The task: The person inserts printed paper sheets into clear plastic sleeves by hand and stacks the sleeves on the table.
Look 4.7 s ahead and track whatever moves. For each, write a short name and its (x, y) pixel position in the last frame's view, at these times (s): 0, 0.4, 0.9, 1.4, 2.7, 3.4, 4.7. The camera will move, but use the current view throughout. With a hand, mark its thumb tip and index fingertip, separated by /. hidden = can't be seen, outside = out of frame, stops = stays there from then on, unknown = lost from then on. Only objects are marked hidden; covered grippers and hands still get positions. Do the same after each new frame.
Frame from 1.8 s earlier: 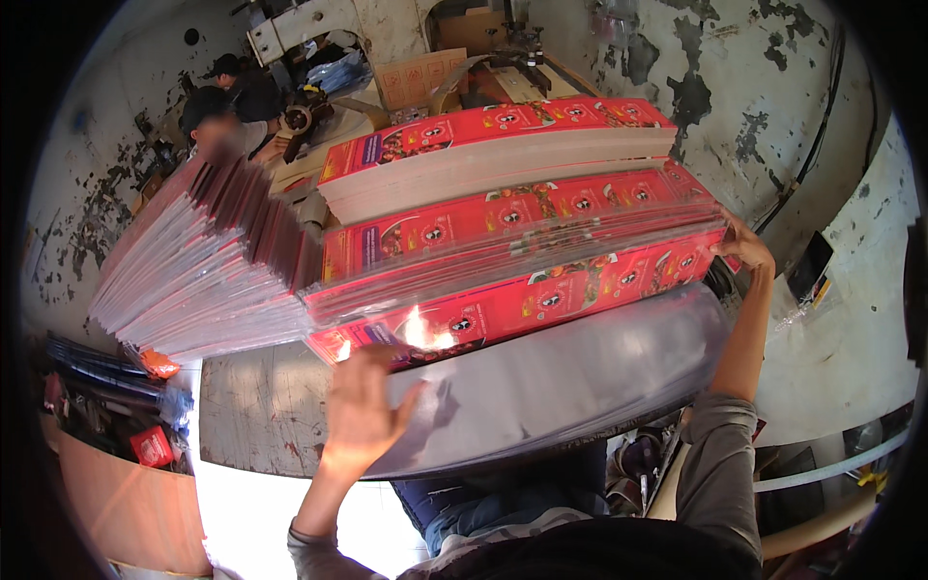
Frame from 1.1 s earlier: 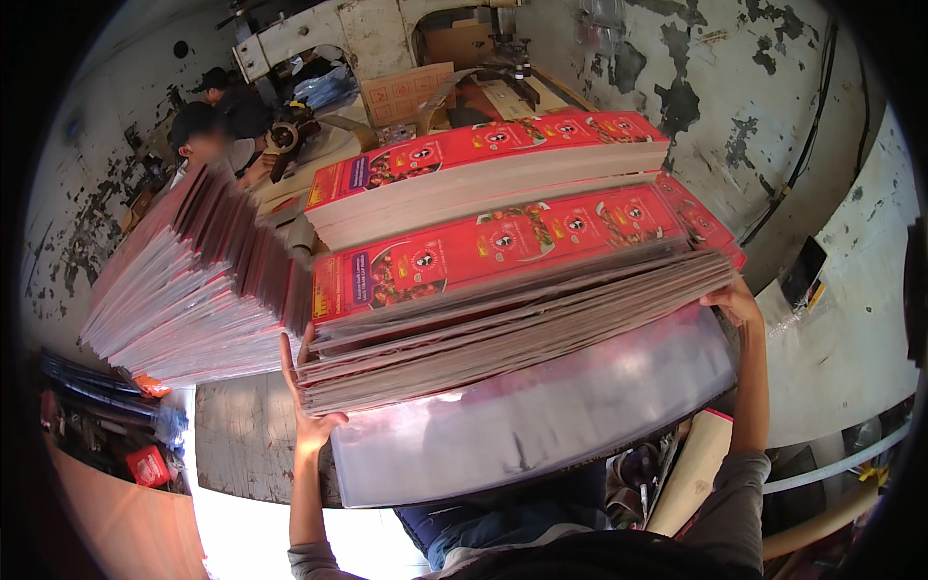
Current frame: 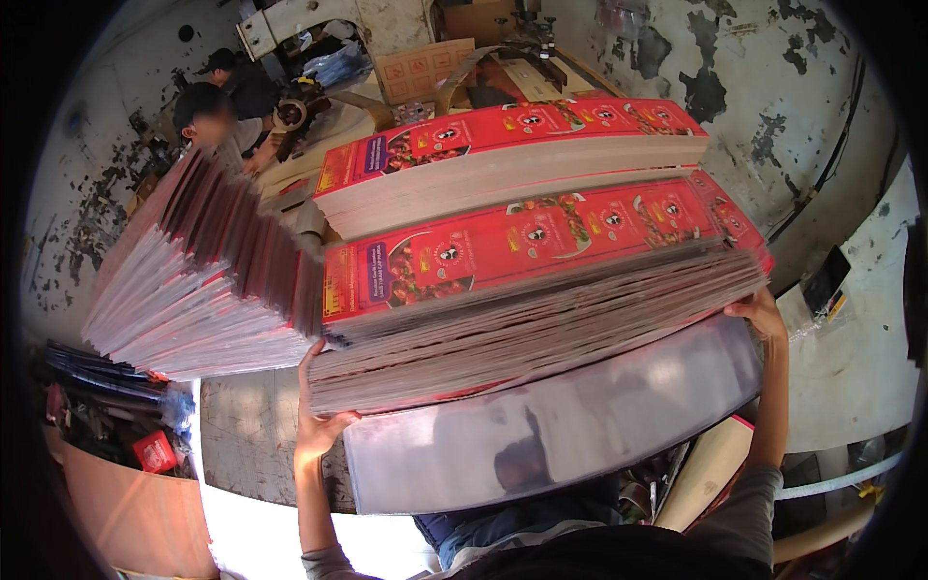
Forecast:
thick bundle of sleeved red sheets: (536, 328) (543, 325) (544, 335) (443, 441) (248, 481) (230, 394) (251, 374)
left hand: (359, 417)/(314, 349) (364, 417)/(365, 412) (324, 422)/(326, 422) (205, 503)/(214, 480) unknown
right hand: (727, 312)/(732, 264) (714, 315)/(718, 277) (733, 297)/(745, 252) (662, 348)/(640, 304) (332, 418)/(351, 418) (328, 358)/(326, 416) (326, 395)/(340, 336)

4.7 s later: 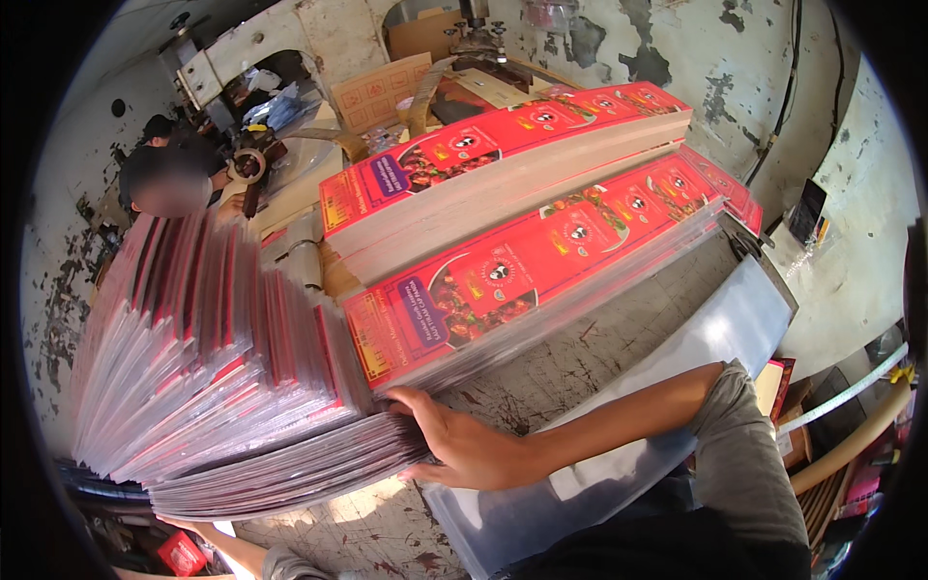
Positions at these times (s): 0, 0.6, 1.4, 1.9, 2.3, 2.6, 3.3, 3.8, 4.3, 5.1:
thick bundle of sleeved red sheets: (283, 468) (274, 472) (323, 510) stops
thinner bundle of sleeved red sheets: (551, 254) (551, 254) (551, 254) (551, 254) (551, 254) (559, 249) (616, 275) (624, 297) stops
left hand: (152, 499)/(154, 484) (155, 505)/(156, 489) (182, 569)/(171, 546) (442, 548)/(402, 516) (436, 550)/(399, 515) (434, 549)/(403, 512) (450, 409)/(377, 361) (458, 433)/(428, 372) (437, 464)/(383, 411) (434, 442)/(392, 407)
right hand: (400, 472)/(395, 400) (396, 489)/(378, 409) (637, 390)/(625, 354) (715, 166)/(712, 160) (685, 169)/(689, 179) (700, 169)/(687, 177) (738, 199)/(725, 168) (737, 243)/(726, 205) (735, 250)/(726, 220) (732, 246)/(722, 213)

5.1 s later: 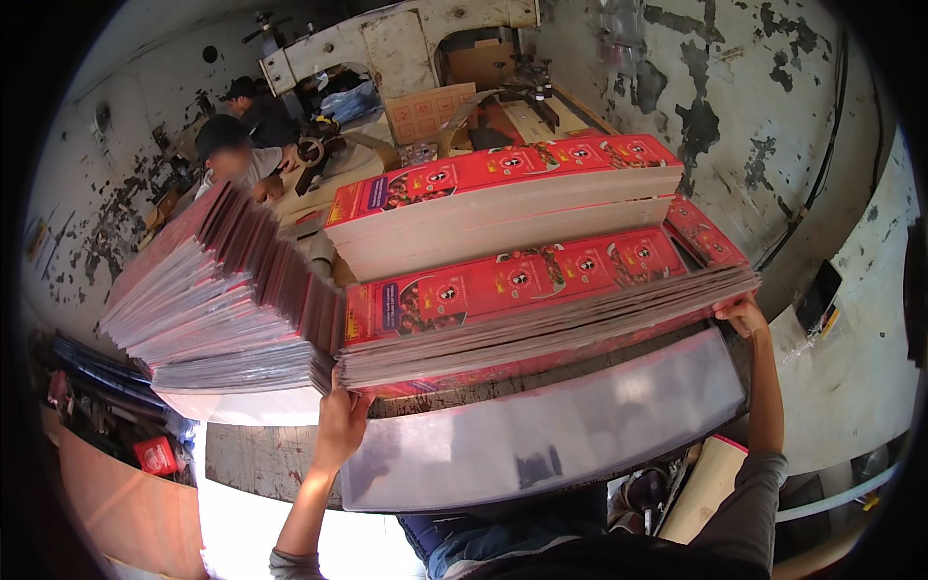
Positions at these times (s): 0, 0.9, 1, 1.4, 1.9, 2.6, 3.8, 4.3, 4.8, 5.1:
thinner bundle of sleeved red sheets: (551, 328) (513, 335) (487, 341) (317, 424) (234, 485) (240, 399) (244, 407) stops
left hand: (365, 393)/(344, 356) (259, 461)/(243, 404) (223, 478)/(224, 425) (253, 527)/(231, 477) (163, 518)/(167, 500) (189, 402)/(181, 408) (330, 484)/(340, 458) (336, 472)/(324, 446) (449, 439)/(432, 403) (446, 436)/(431, 402)
right hand: (718, 315)/(718, 279) (746, 270)/(754, 230) (723, 259)/(725, 219) (522, 376)/(510, 330) (299, 480)/(300, 429) (277, 404)/(298, 399) (733, 370)/(742, 365) (734, 347)/(747, 315) (519, 192)/(529, 152) (517, 195)/(533, 170)

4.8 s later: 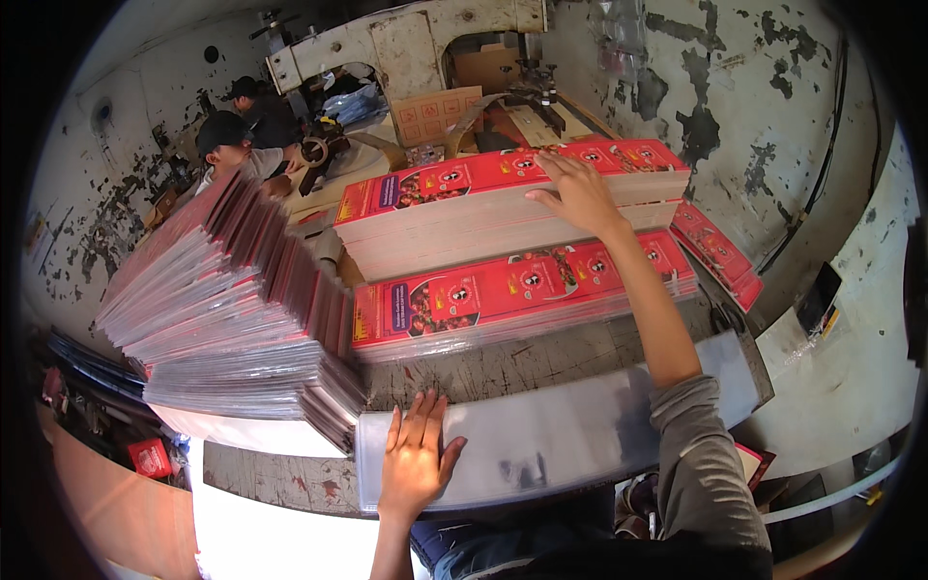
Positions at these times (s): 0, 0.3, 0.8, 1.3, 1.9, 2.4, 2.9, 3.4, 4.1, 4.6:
red printed paper sheet: (510, 168) (516, 176) (525, 182) (508, 177) (385, 284) (547, 378) (543, 389) (538, 386) (561, 360) (536, 347)
clear plastic sleeve: (566, 435) (566, 435) (566, 435) (566, 435) (566, 435) (566, 435) (532, 454) (527, 453) (541, 441) (529, 438)
left hand: (461, 442)/(443, 406) (458, 440)/(442, 404) (457, 445)/(443, 414) (446, 445)/(450, 434) (462, 443)/(445, 450) (446, 439)/(416, 429) (370, 429)/(357, 411) (365, 430)/(358, 427) (404, 456)/(393, 419) (359, 430)/(377, 429)
right hand: (530, 195)/(540, 155) (529, 198)/(545, 173) (533, 204)/(559, 147) (573, 173)/(592, 147) (389, 277)/(422, 232) (614, 368)/(624, 336) (616, 376)/(626, 342) (611, 377)/(640, 344) (633, 344)/(648, 313) (597, 335)/(624, 305)

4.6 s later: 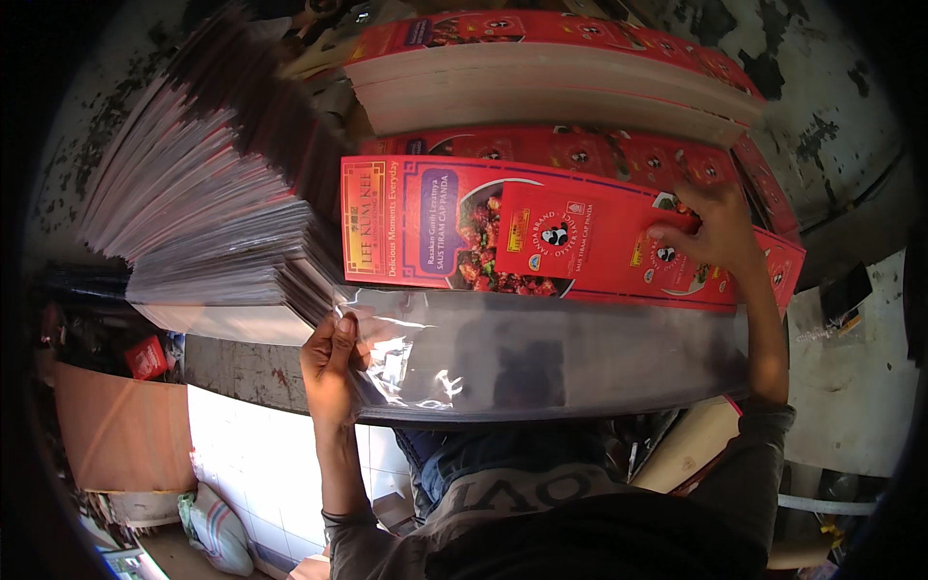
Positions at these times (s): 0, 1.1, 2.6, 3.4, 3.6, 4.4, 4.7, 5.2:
red printed paper sheet: (580, 236) (584, 196) (587, 269) (583, 289) (584, 307) (580, 306) (567, 293) (571, 303)
clear plastic sleeve: (551, 348) (565, 348) (550, 357) (555, 351) (562, 343) (570, 323) (559, 310) (563, 322)
left hand: (346, 318)/(369, 315) (387, 326)/(376, 325) (377, 317)/(352, 282) (365, 314)/(357, 290) (365, 311)/(357, 287) (450, 359)/(431, 272) (440, 351)/(422, 267) (441, 347)/(422, 268)
right hand: (647, 240)/(683, 215) (645, 188)/(679, 180) (649, 259)/(685, 244) (643, 275)/(673, 255) (637, 285)/(664, 267) (654, 349)/(664, 271) (687, 312)/(707, 242) (684, 301)/(711, 246)

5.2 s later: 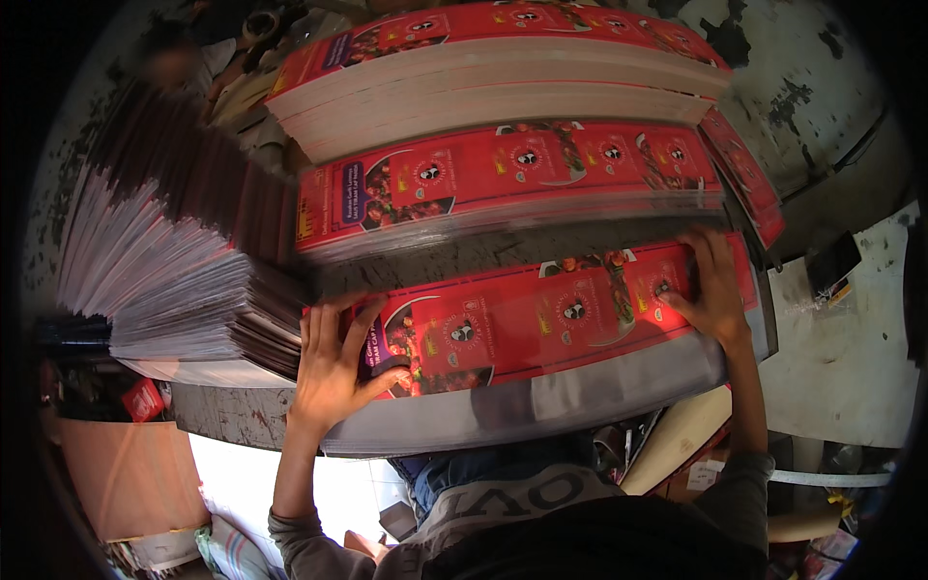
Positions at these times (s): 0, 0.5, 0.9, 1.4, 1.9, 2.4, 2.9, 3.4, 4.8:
red printed paper sheet: (534, 318) (541, 340) (540, 320) (542, 306) (545, 328) (549, 335) (553, 324) (521, 172) (497, 157)
clear plastic sleeve: (536, 326) (541, 347) (540, 326) (542, 310) (546, 331) (549, 336) (553, 326) (521, 173) (497, 158)
left hand: (406, 375)/(376, 300) (400, 359)/(377, 313) (388, 363)/(362, 309) (387, 339)/(352, 272) (384, 342)/(347, 296) (371, 317)/(350, 313) (305, 282)/(294, 296) (424, 269)/(416, 205) (425, 225)/(402, 166)
right hand: (659, 298)/(685, 237) (663, 296)/(690, 253) (674, 274)/(695, 250) (684, 271)/(703, 249) (686, 272)/(706, 252) (686, 267)/(710, 262) (712, 212)/(728, 215) (579, 142)/(592, 121) (519, 41)/(547, 29)

